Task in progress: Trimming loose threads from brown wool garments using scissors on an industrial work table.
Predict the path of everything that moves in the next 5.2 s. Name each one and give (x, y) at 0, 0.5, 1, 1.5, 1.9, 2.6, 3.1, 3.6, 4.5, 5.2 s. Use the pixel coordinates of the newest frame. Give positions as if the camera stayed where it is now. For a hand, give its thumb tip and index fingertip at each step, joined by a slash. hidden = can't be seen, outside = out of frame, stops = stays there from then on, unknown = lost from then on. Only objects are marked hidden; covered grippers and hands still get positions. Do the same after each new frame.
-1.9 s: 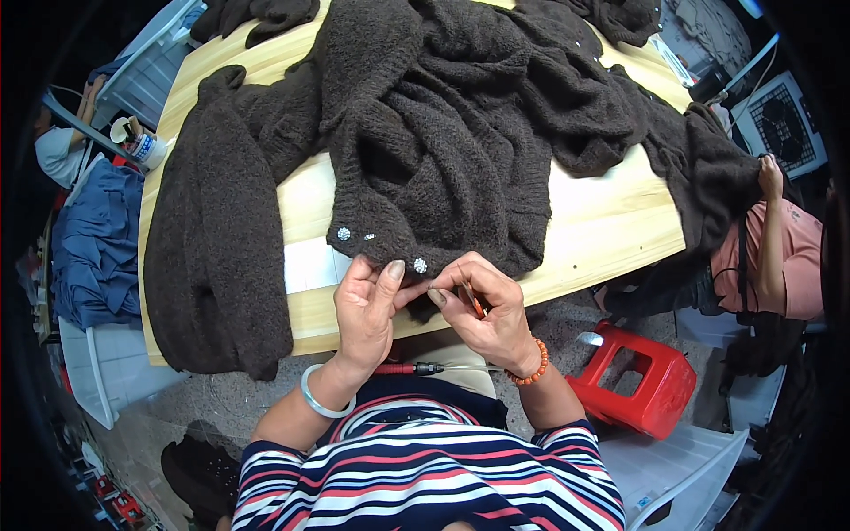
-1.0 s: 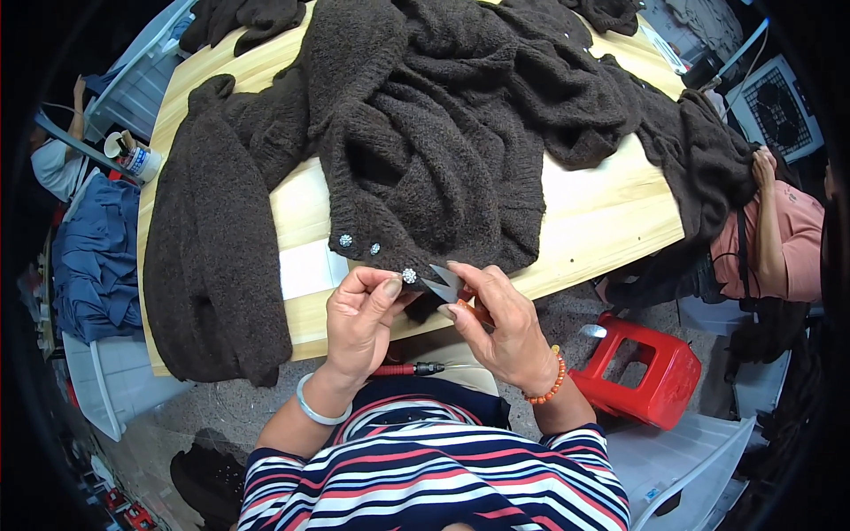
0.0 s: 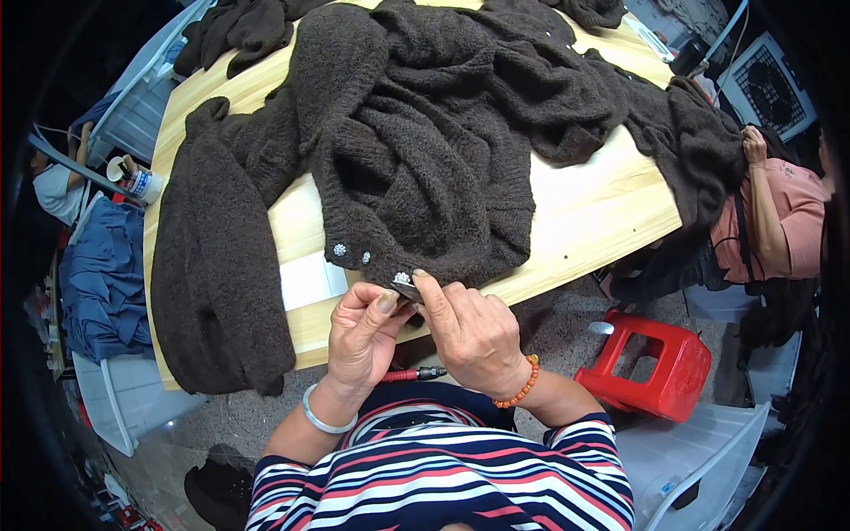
orange-handled thread snips: (412, 292) (410, 276) (408, 271) (439, 275) (449, 268) (453, 292) (460, 278) (470, 284) (486, 308) (454, 287)
left hand: (383, 301)/(383, 296) (386, 295)/(387, 289) (385, 292)/(386, 285) (345, 271)/(347, 268) (368, 307)/(384, 306) (387, 281)/(394, 282) (401, 295)/(406, 302) (389, 291)/(394, 287) (385, 283)/(389, 287) (400, 290)/(395, 285)
right hand: (428, 307)/(424, 269) (430, 293)/(422, 255) (439, 283)/(419, 248) (430, 291)/(424, 255) (428, 275)/(435, 280) (430, 295)/(435, 261) (428, 292)/(423, 281) (440, 290)/(437, 287) (451, 322)/(457, 317) (462, 301)/(457, 258)

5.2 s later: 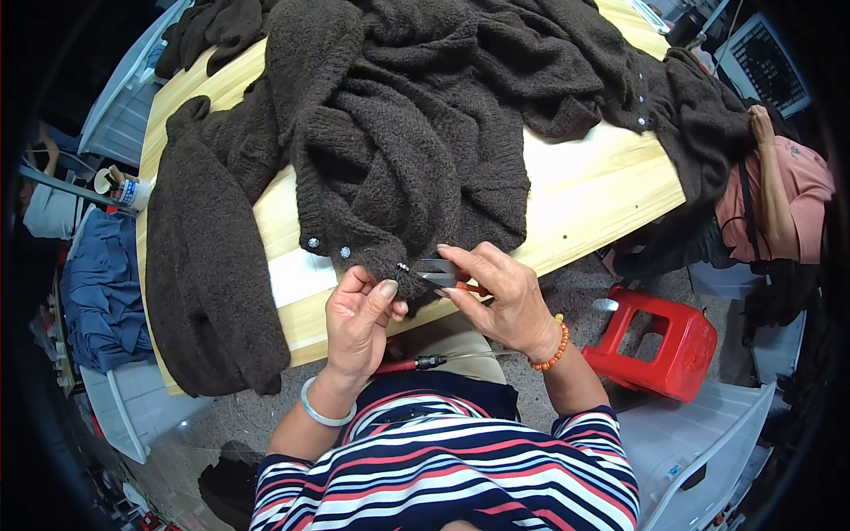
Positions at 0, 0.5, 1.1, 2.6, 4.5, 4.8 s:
orange-handled thread snips: (445, 276) (434, 280) (426, 276) (530, 249) (401, 278) (391, 318)
left hand: (387, 282)/(382, 277) (389, 283)/(386, 278) (389, 283)/(390, 275) (394, 297)/(398, 287) (323, 257)/(341, 254) (328, 260)/(344, 261)
right hand: (455, 290)/(446, 246) (444, 295)/(435, 251) (440, 293)/(431, 250) (500, 245)/(490, 241) (403, 290)/(399, 248) (401, 293)/(375, 264)

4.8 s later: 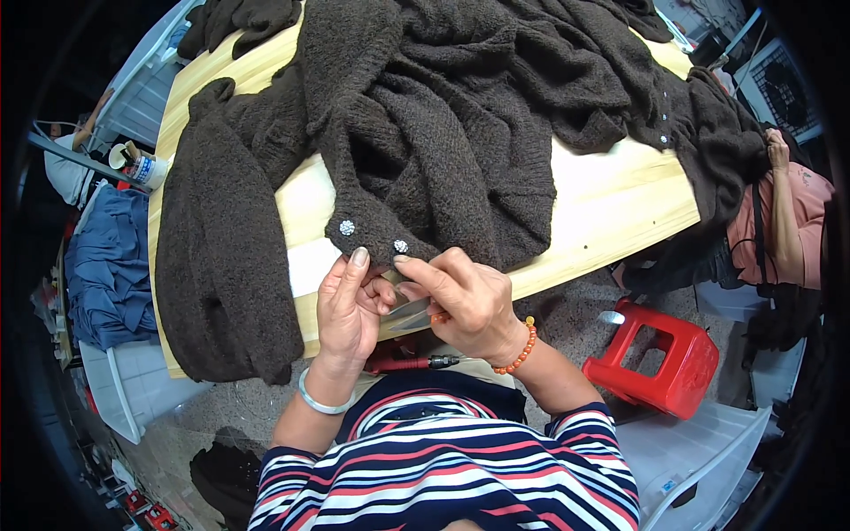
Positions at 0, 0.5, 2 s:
orange-handled thread snips: (417, 315) (432, 295) (461, 332)
right hand: (427, 290)/(407, 259) (425, 281)/(414, 267) (453, 331)/(452, 322)

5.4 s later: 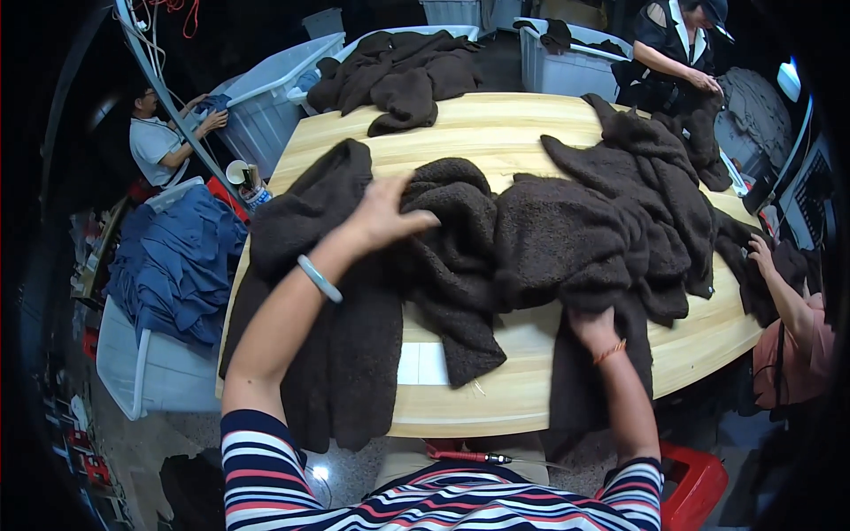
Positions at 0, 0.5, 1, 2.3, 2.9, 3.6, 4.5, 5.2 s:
orange-handled thread snips: hidden (578, 283) (581, 301) (645, 359) (644, 378) (619, 345) hidden hidden
brown wool cardigan with jeweled buttons: (574, 246) (590, 227) stops
brown wool cardigan with jeweled buttons: (449, 252) (463, 247) (450, 299) (529, 341) (549, 340) (532, 334) (469, 366) (585, 324)
left hand: (423, 215)/(400, 166) (441, 187)/(441, 178) (376, 306)/(376, 278) (404, 382)/(392, 343) (514, 395)/(522, 362) (452, 204)/(453, 201) (394, 59)/(437, 31) (339, 224)/(347, 202)
right hand: (568, 304)/(571, 279) (574, 289)/(574, 289) (559, 305)/(565, 285) (639, 370)/(642, 360) (635, 381)/(643, 385) (615, 343)/(619, 340) (444, 286)/(445, 279) (681, 299)/(679, 285)

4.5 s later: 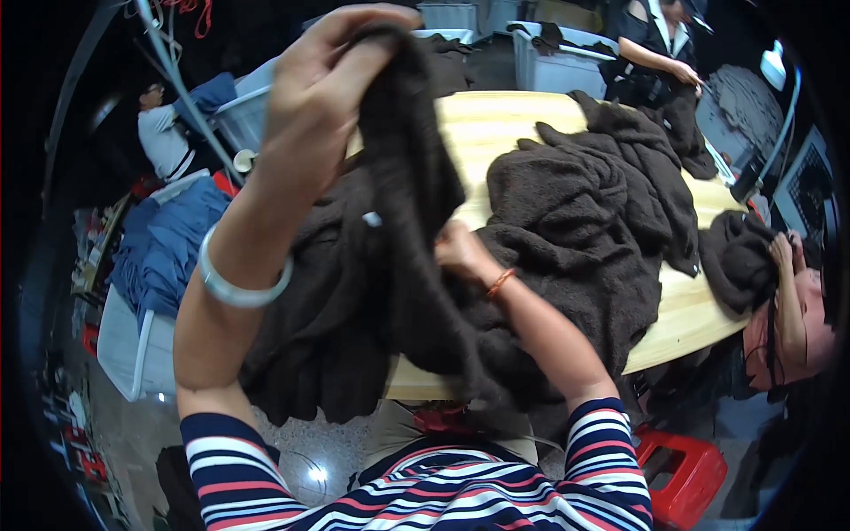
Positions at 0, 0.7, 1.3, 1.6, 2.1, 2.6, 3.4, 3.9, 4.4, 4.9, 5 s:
orange-handled thread snips: hidden hidden (595, 352) (613, 346) (626, 335) (636, 325) (592, 337) (587, 337) stops
brown wool cardigan with jeweled buttons: (445, 292) (546, 261) (537, 295) (539, 294) (547, 289) stops
left hand: (381, 40)/(411, 22) (339, 187)/(347, 168) (441, 360)/(429, 341) (448, 332)/(446, 325) (447, 284)/(452, 284) (453, 285)/(458, 290) (500, 353)/(497, 332) (522, 322)/(501, 310) (520, 315)/(508, 308) (520, 304)/(514, 306) (517, 308)/(511, 310)
right hand: (434, 255)/(434, 248) (659, 261)/(655, 245) (596, 351)/(589, 339) (611, 348)/(602, 334) (655, 321)/(658, 316) (626, 335)/(634, 313) (590, 348)/(596, 319) (587, 347)/(592, 319) stops

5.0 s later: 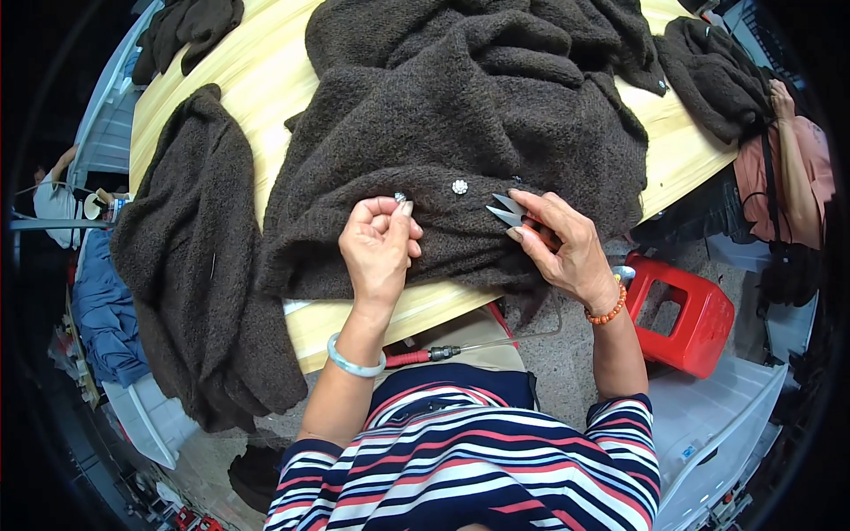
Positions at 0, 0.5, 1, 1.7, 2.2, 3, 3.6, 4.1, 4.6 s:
orange-handled thread snips: (518, 216) (518, 216) (519, 222) (486, 228) (465, 222) (491, 193) (507, 279) (509, 215) (504, 217)
brown wool cardigan with jeweled buttons: (445, 159) (456, 163) (460, 164) (460, 162) (460, 159) (452, 163) (444, 179) stops
left hand: (406, 202)/(400, 206) (378, 235)/(372, 228) (469, 214)/(446, 208) (450, 231)/(447, 228) (451, 241)/(449, 236) (477, 315)/(477, 313) (385, 315)/(385, 268) (356, 296)/(365, 262) (486, 290)/(466, 275)
right hand: (521, 230)/(517, 192) (520, 230)/(517, 191) (519, 235)/(517, 194) (502, 248)/(496, 202) (486, 245)/(476, 201) (503, 213)/(503, 170) (514, 283)/(504, 244) (514, 223)/(514, 205) (509, 225)/(509, 205)

